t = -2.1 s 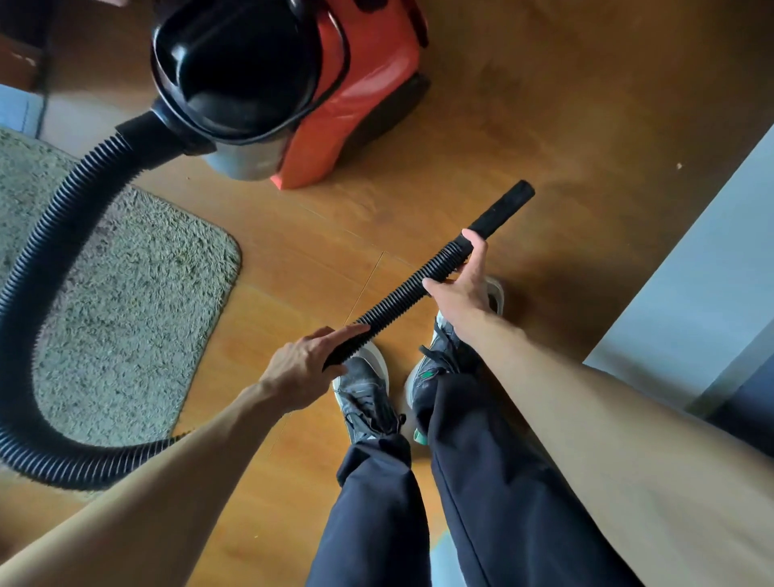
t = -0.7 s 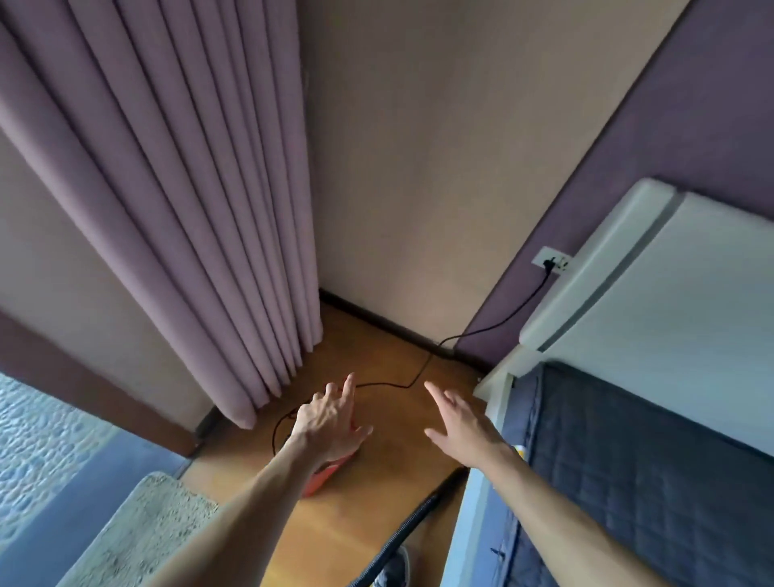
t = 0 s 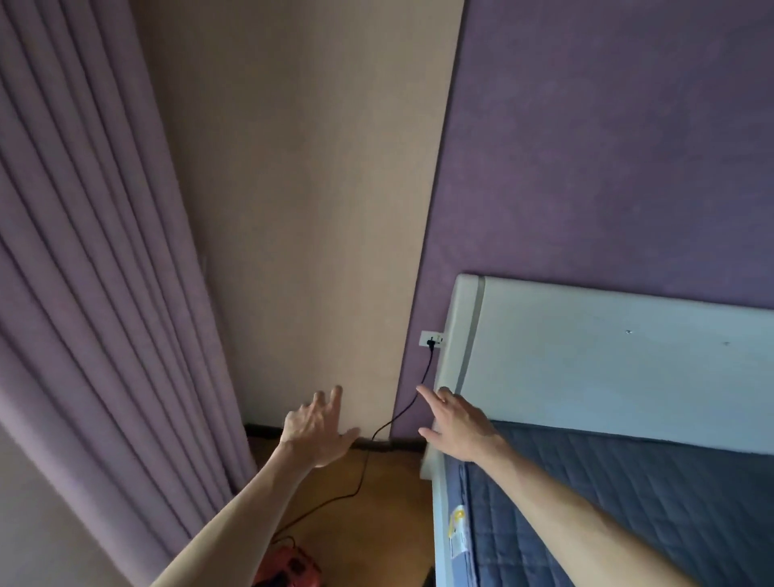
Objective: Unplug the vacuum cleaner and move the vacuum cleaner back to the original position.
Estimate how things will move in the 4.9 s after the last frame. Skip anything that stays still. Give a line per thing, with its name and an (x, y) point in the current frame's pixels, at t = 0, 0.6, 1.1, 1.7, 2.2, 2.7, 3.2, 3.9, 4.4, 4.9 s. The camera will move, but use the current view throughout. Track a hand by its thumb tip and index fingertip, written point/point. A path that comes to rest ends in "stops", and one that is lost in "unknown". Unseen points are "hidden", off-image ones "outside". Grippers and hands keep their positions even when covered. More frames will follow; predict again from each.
left hand: (361, 422)/(340, 380) (422, 377)/(407, 344) (440, 356)/(427, 330) (427, 362)/(415, 342) (409, 368)/(401, 355) (422, 391)/(421, 381) (419, 406)/(420, 403) (419, 401)/(418, 406) (420, 420)/(419, 419) (418, 424)/(418, 423)
right hand: (418, 424)/(419, 380) (473, 374)/(476, 345) (487, 351)/(489, 328) (467, 349)/(471, 328) (430, 349)/(438, 334) (427, 353)/(435, 339) (424, 355)/(432, 348) (431, 354)/(436, 349) (430, 366)/(432, 363) (420, 350)/(421, 348)

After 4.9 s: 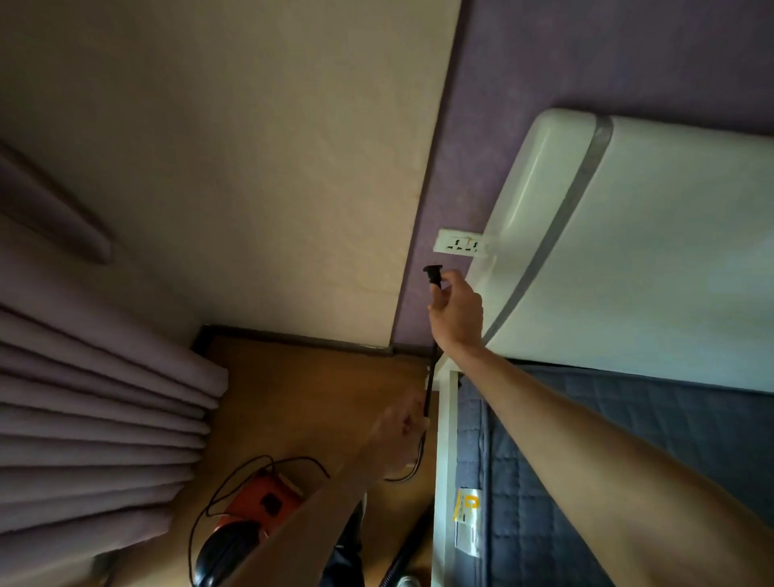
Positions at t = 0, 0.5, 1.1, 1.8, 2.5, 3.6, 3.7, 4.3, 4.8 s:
black power plug with cord: (433, 274) (322, 224) (142, 177) outside outside outside outside outside outside
left hand: (420, 418)/(420, 426) (364, 398)/(359, 407) (227, 328)/(229, 330) (148, 324)/(153, 336) (75, 534)/(33, 542) outside (189, 577)/outside (258, 532)/(252, 537) (260, 503)/(257, 508)
right hand: (435, 284)/(438, 277) (324, 238)/(325, 228) (136, 189)/(130, 172) outside outside outside outside outside outside

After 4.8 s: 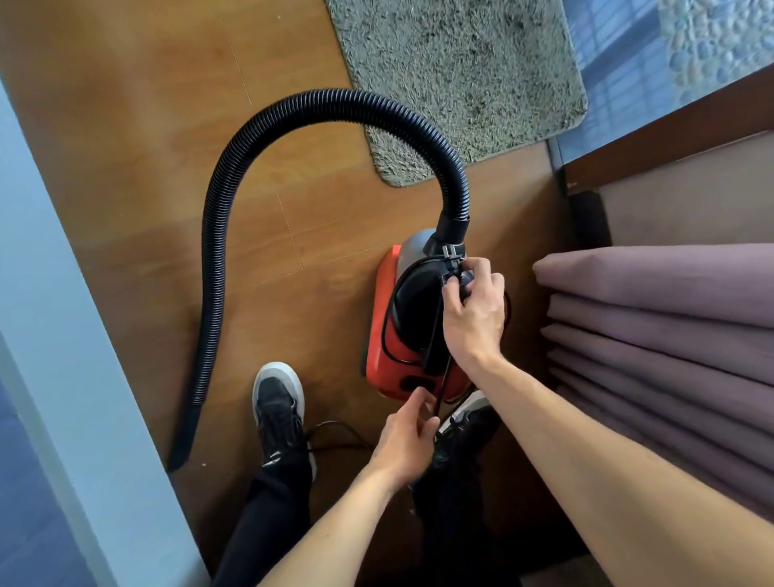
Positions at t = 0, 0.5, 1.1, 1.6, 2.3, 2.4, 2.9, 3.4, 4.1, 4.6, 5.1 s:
red and black vacuum cleaner: (417, 321) (417, 321) (417, 321) (415, 319) (405, 107) hidden hidden hidden hidden hidden hidden
black ribbed vacuum hose: (248, 140) (248, 140) (252, 136) (248, 125) hidden hidden hidden hidden hidden hidden hidden
left hand: (435, 414)/(438, 407) (336, 363)/(326, 353) (227, 248)/(199, 222) (223, 237)/(209, 220) outside unknown
right hand: (455, 276)/(461, 266) (448, 273)/(457, 268) (434, 287)/(458, 284) (437, 284)/(455, 284) unknown

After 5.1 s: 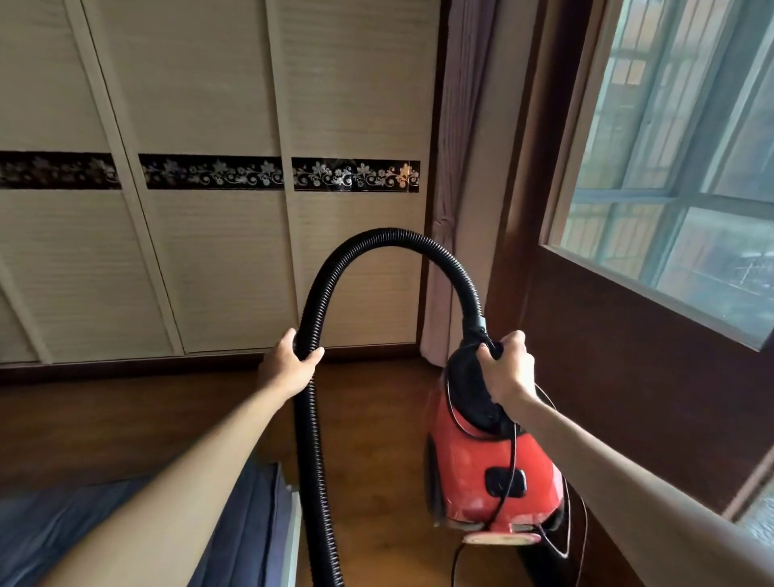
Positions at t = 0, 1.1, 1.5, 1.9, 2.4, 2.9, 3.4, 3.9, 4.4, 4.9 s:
red and black vacuum cleaner: (490, 445) (419, 307) (403, 284) (400, 276) (403, 271) (410, 276) (407, 283) (395, 303) (388, 322) (391, 336)
black ribbed vacuum hose: (317, 303) (335, 247) (342, 235) (347, 232) (369, 234) (402, 238) (423, 256) (423, 279) (415, 296) (417, 313)
left hand: (323, 346)/(296, 332) (338, 266)/(327, 265) (342, 253)/(335, 251) (345, 248)/(339, 245) (367, 244)/(363, 242) (396, 247)/(395, 245) (408, 266)/(409, 266) (409, 285)/(411, 285) (400, 300)/(402, 299) (401, 315)/(403, 315)
right hand: (480, 345)/(500, 349) (422, 269)/(431, 271) (413, 254)/(421, 257) (409, 250)/(415, 253) (417, 255)/(421, 258) (427, 264)/(430, 267) (424, 276)/(427, 279) (412, 299)/(412, 300) (403, 318)/(404, 321) (405, 333)/(405, 334)

